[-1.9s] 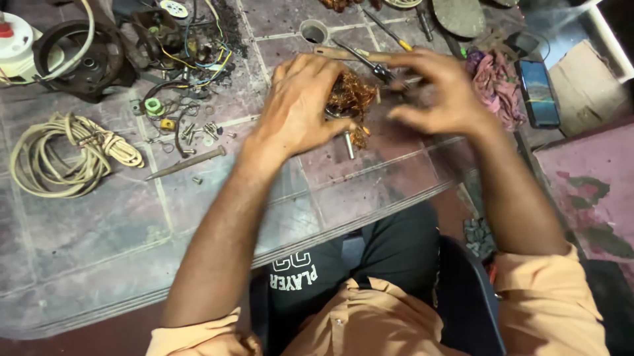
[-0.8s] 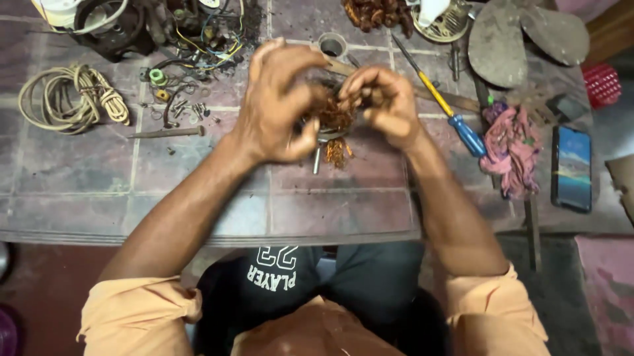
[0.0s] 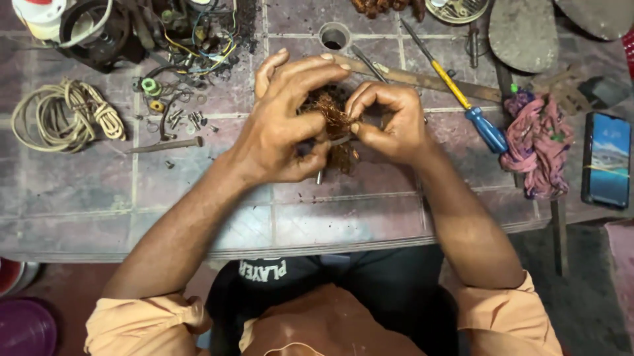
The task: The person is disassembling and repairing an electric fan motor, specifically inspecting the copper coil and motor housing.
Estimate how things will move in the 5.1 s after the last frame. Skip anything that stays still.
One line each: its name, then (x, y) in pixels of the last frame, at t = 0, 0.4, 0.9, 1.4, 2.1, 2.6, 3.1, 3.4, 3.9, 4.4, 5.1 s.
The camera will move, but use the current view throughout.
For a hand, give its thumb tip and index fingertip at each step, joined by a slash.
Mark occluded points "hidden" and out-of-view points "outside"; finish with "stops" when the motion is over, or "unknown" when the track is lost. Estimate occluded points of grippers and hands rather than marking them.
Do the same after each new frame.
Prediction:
left hand: (322, 140)/(314, 136) (310, 163)/(307, 148) (325, 152)/(319, 139) (329, 147)/(321, 142) (333, 145)/(312, 142) (328, 149)/(321, 133) (321, 164)/(310, 165) (309, 117)/(303, 93) (322, 127)/(335, 98) (318, 112)/(324, 80) (316, 106)/(313, 79)
right hand: (355, 126)/(358, 120) (363, 126)/(367, 106) (334, 157)/(341, 138) (339, 149)/(343, 138) (351, 141)/(366, 136) (345, 148)/(358, 112) (362, 114)/(362, 112) (378, 136)/(379, 104) (360, 128)/(363, 110) (357, 132)/(369, 105) (370, 98)/(373, 97)

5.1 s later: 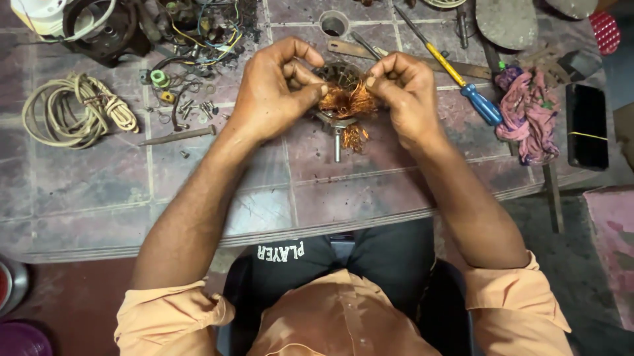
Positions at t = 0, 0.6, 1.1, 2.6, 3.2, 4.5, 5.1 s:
left hand: (322, 88)/(318, 63) (327, 143)/(332, 74) (328, 105)/(329, 82) (335, 156)/(350, 64) (358, 129)/(346, 69) (367, 112)/(356, 92) (347, 84)/(328, 94)
right hand: (371, 80)/(374, 79) (354, 124)/(362, 64) (354, 120)/(380, 63) (328, 94)/(325, 78) (368, 71)/(367, 45) (328, 72)/(325, 47) (330, 81)/(322, 61)

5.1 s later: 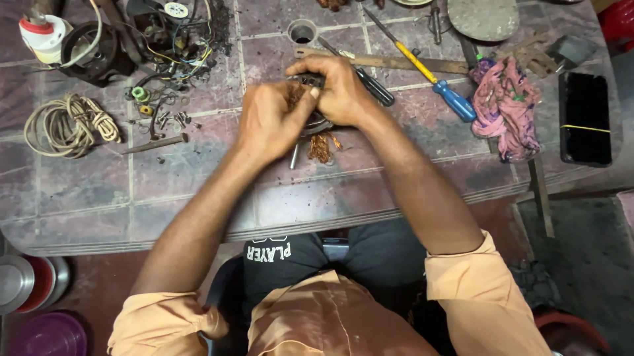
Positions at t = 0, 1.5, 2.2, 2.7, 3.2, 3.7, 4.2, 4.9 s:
metal fan motor with copper windings: (309, 101) (330, 106) (321, 109) (320, 95) (287, 82) (283, 79) (292, 71) (288, 61)
small clump of copper wire scraps: (321, 148) (321, 148) (338, 154) hidden hidden hidden hidden hidden
left hand: (314, 95)/(298, 105) (335, 113)/(319, 102) (315, 163)/(315, 125) (311, 63)/(305, 60) (256, 45)/(268, 52) (271, 43)/(269, 50) (271, 43)/(269, 35) (269, 27)/(265, 8)
right hand: (302, 93)/(291, 73) (335, 61)/(332, 42) (332, 163)/(345, 140) (331, 142)/(346, 107) (298, 79)/(291, 68) (301, 81)/(292, 68) (320, 46)/(308, 44) (312, 69)/(315, 66)

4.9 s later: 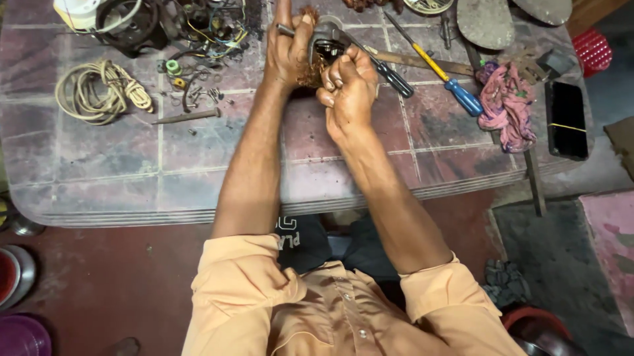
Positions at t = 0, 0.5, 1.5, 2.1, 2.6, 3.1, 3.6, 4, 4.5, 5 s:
metal fan motor with copper windings: (321, 47) (298, 35) (314, 52) (306, 50) (315, 46) (316, 51) (294, 42) (323, 54) (329, 56) (331, 55)
curved bundle of copper wire: (317, 77) (330, 124) (358, 90) (342, 96) (324, 103) stops
tangled strand of copper wire: hidden hidden hidden hidden hidden (304, 80) (280, 135) hidden hidden hidden
left hand: (307, 17)/(304, 1) (271, 0)/outside (293, 23)/outside (292, 29)/(297, 0) (296, 13)/outside (286, 22)/outside (264, 6)/(260, 2) (299, 15)/outside (312, 18)/(320, 8) (311, 17)/(320, 10)
right hand: (343, 54)/(346, 52) (367, 105)/(374, 108) (384, 96)/(390, 90) (329, 57)/(324, 54) (317, 51)/(315, 51) (312, 69)/(311, 62) (309, 105)/(307, 100) (386, 112)/(380, 102) (344, 66)/(342, 60) (324, 108)/(317, 95)

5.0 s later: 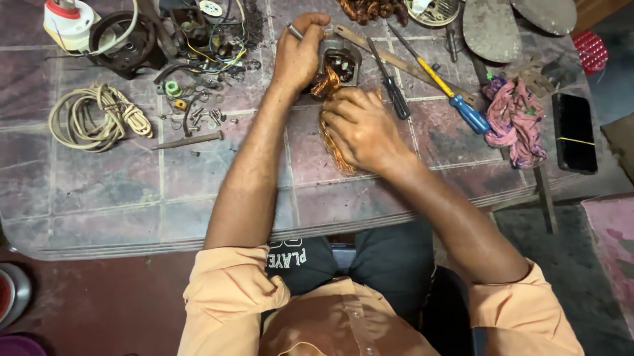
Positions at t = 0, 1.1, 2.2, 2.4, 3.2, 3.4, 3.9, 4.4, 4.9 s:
metal fan motor with copper windings: (335, 66) (336, 66) (324, 61) (322, 60) (322, 60) (323, 58) (331, 59) stops
left hand: (315, 27)/(324, 19) (312, 26)/(316, 7) (319, 26)/(321, 8) (315, 22)/(317, 12) (304, 32)/(314, 13) (304, 31)/(314, 15) (308, 28)/outside (305, 25)/outside (310, 25)/(310, 3)
right hand: (330, 126)/(324, 114) (328, 119)/(325, 115) (331, 65)/(332, 47) (332, 52)/(320, 47) (323, 74)/(335, 44) (334, 63)/(332, 43) (338, 54)/(328, 62) (326, 74)/(318, 75) (347, 80)/(343, 75)

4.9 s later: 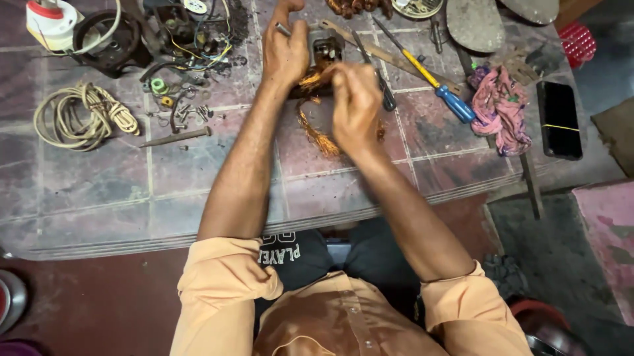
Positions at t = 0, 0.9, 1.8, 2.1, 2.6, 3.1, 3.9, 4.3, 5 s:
metal fan motor with copper windings: (319, 57) (321, 59) (345, 56) (342, 60) (357, 57) (357, 60) (348, 53) (312, 55) (340, 56)
left hand: (298, 22)/(297, 0) (293, 32)/(301, 22) (346, 19)/(339, 22) (340, 64)/(348, 40) (348, 65)/(350, 34) (354, 71)/(359, 31) (340, 62)/(338, 32) (300, 53)/(297, 40) (329, 56)/(330, 31)
right hand: (335, 71)/(330, 67) (349, 40)/(336, 44) (354, 64)/(350, 53) (369, 68)/(363, 60) (357, 74)/(356, 69) (351, 83)/(353, 81) (359, 91)/(355, 77) (298, 96)/(301, 91) (341, 72)/(336, 78)

